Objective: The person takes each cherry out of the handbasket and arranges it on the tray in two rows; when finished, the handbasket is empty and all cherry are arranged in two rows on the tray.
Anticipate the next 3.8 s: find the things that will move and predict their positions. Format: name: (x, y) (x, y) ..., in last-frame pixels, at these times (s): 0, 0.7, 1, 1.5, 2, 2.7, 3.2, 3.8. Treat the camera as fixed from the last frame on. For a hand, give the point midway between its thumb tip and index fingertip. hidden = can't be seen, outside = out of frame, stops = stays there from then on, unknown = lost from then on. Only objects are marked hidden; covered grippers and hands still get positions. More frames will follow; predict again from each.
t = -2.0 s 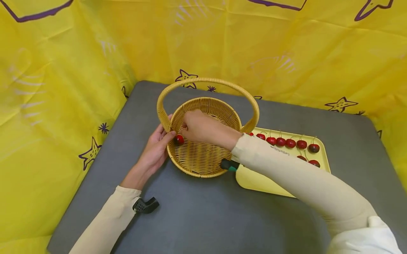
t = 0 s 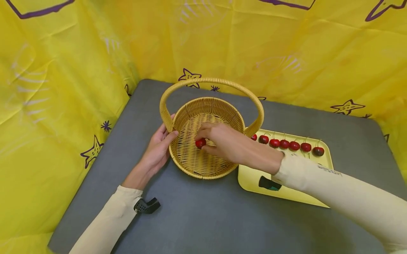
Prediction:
red cherry: (200, 143) (309, 155) (271, 165) (271, 165) (248, 166) (245, 174) (321, 166) (328, 168)
right hand: (196, 148) (317, 161) (317, 172) (255, 167) (244, 169) (240, 178) (317, 169) (330, 173)

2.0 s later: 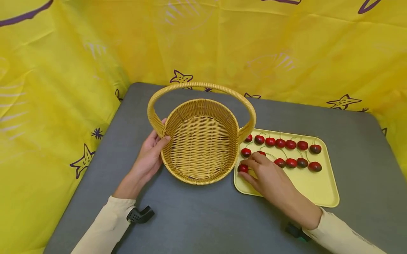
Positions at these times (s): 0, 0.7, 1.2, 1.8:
red cherry: (243, 169) (240, 177) (317, 165) (325, 167)
right hand: (239, 172) (235, 181) (313, 170) (328, 172)

